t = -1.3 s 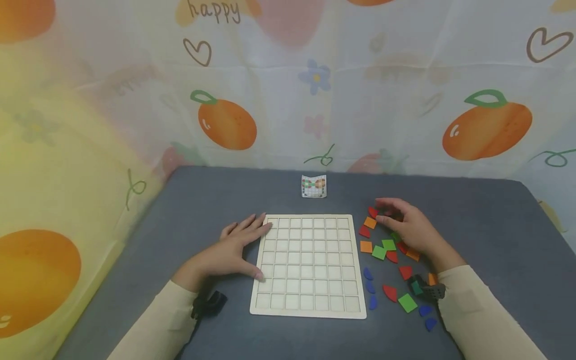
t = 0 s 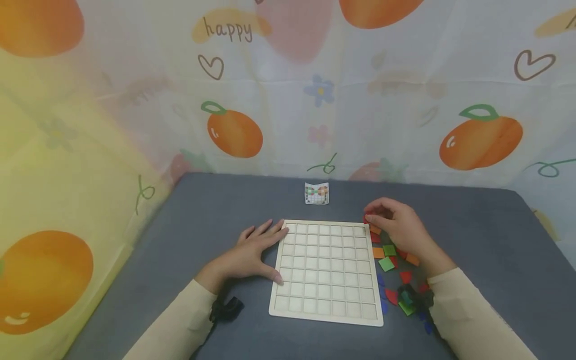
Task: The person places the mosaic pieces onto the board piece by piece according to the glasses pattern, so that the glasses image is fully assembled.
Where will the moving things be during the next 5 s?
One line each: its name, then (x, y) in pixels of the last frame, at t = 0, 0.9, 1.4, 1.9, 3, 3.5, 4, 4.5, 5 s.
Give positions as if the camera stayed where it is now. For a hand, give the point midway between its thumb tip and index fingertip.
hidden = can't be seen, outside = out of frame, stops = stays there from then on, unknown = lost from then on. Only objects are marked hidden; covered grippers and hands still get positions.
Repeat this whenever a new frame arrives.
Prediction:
red quarter-circle tile: (366, 219) (302, 227) (291, 236) stops
right hand: (359, 216) (297, 225) (286, 230) (285, 234) (299, 217) (341, 206) (377, 207) (403, 211) (387, 232)

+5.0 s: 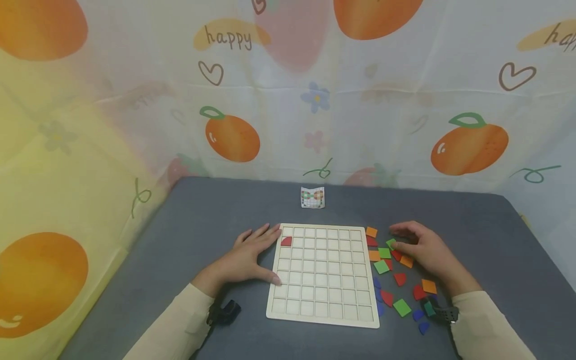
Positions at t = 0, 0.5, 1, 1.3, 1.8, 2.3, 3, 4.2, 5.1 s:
green square tile: (392, 243) (392, 242) (395, 241) (393, 238) (391, 233) (379, 231) (346, 238) (305, 235) (299, 240)
right hand: (381, 235) (380, 241) (380, 240) (379, 237) (379, 230) (371, 230) (341, 240) (299, 234) (292, 239)

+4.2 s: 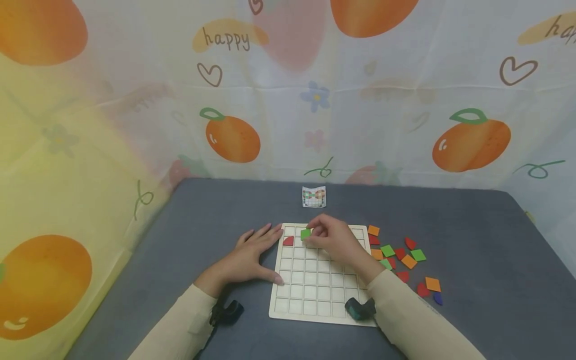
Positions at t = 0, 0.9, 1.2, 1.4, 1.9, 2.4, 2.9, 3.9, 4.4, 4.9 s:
red quarter-circle tile: (373, 240) (373, 240) (373, 240) (373, 240) (373, 240) (373, 240) (373, 240) (373, 238) (378, 235) (387, 233)
right hand: (301, 234) (293, 238) (295, 234) (298, 231) (315, 219) (346, 202) (371, 200) (362, 230) (367, 229) (378, 230)

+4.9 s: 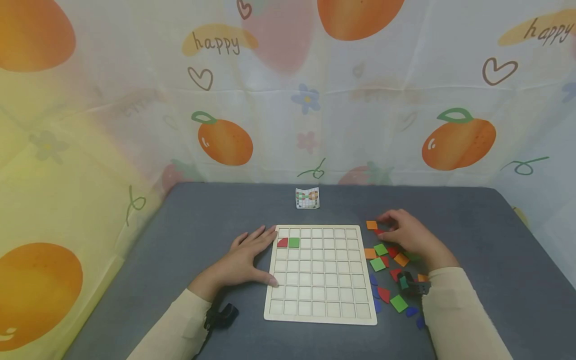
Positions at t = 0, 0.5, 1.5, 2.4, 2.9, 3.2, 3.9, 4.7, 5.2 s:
red quarter-circle tile: (379, 232) (383, 231) (372, 221) (349, 214) (334, 219) (327, 226) (308, 237) (305, 242) (305, 242)
right hand: (371, 229) (375, 234) (367, 223) (345, 214) (329, 220) (323, 226) (305, 235) stops

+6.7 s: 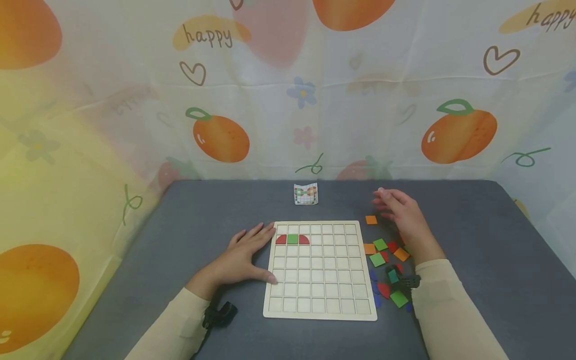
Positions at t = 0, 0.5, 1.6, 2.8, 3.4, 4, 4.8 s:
orange square tile: (371, 219) (370, 219) (369, 215) (342, 211) (311, 229) (287, 249) (279, 251)
right hand: (370, 192) (362, 211) (361, 214) (337, 208) (306, 227) (284, 245) (277, 247)

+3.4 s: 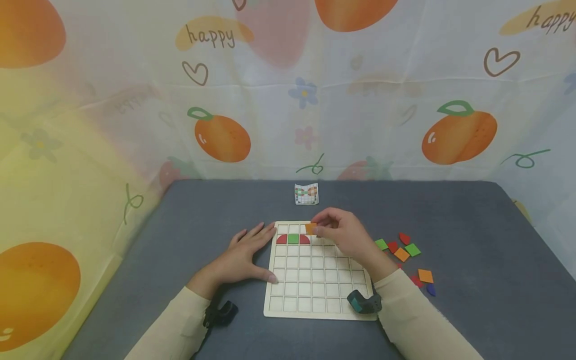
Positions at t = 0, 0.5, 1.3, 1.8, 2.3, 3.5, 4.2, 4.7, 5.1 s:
orange square tile: (311, 229) (288, 249) (280, 251) stops
right hand: (307, 227) (285, 245) (277, 246) (277, 249) (277, 247) (295, 219) (330, 216) (358, 216) (377, 211)

